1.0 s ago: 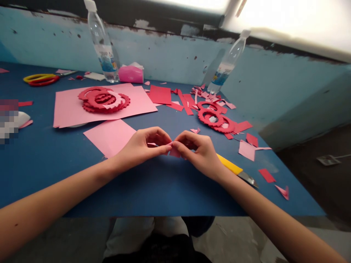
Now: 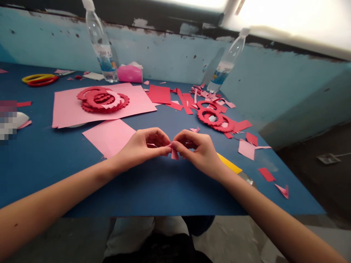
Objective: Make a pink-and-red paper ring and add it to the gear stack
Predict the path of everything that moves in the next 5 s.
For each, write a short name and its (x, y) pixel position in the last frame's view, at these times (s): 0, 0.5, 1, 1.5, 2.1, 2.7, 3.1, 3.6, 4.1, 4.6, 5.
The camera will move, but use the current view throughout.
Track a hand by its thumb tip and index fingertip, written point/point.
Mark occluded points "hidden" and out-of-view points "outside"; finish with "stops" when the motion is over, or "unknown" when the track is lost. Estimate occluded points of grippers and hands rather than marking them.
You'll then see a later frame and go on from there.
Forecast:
small folded pink paper piece: (174, 151) (173, 151) (172, 152) (171, 152) (172, 150) (173, 147) (172, 147) (168, 142) stops
left hand: (175, 150)/(169, 146) (175, 150)/(169, 146) (175, 153)/(168, 145) (174, 150)/(169, 151) (171, 146)/(168, 149) (168, 143)/(167, 144) (173, 151)/(169, 146) (172, 139)/(168, 141) (171, 137)/(167, 140) (171, 141)/(166, 142) (172, 140)/(167, 142)

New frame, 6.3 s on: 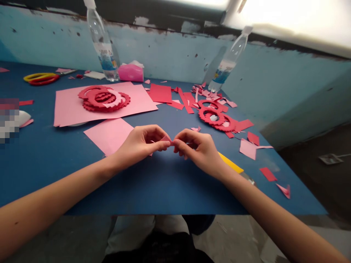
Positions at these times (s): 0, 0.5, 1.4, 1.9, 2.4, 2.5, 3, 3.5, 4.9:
left hand: (175, 144)/(168, 144) (174, 139)/(166, 139) (174, 144)/(170, 142) (173, 143)/(171, 141) (173, 143)/(170, 143) (173, 143)/(170, 143) (172, 138)/(170, 138) (175, 148)/(176, 137) (173, 145)/(169, 138)
right hand: (172, 141)/(174, 147) (175, 140)/(176, 140) (171, 143)/(174, 146) (172, 143)/(173, 146) (172, 145)/(173, 148) (172, 145)/(173, 149) (174, 140)/(175, 145) (175, 139)/(176, 146) (172, 143)/(173, 148)

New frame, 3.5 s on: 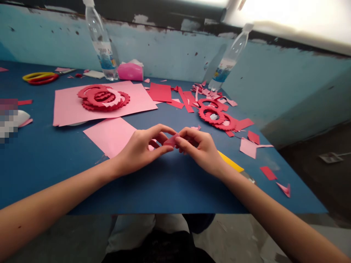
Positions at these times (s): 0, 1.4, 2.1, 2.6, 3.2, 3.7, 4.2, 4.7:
left hand: (175, 148)/(176, 136) (172, 144)/(169, 137) (170, 143)/(170, 136) (172, 145)/(170, 137) (171, 144)/(171, 143) (171, 144)/(169, 141) (167, 141)/(165, 141) (168, 146)/(166, 144)
right hand: (175, 138)/(176, 145) (172, 142)/(173, 147) (173, 145)/(173, 146) (174, 142)/(174, 145) (174, 145)/(174, 150) (173, 141)/(176, 148) (172, 141)/(176, 148) (173, 144)/(174, 148)

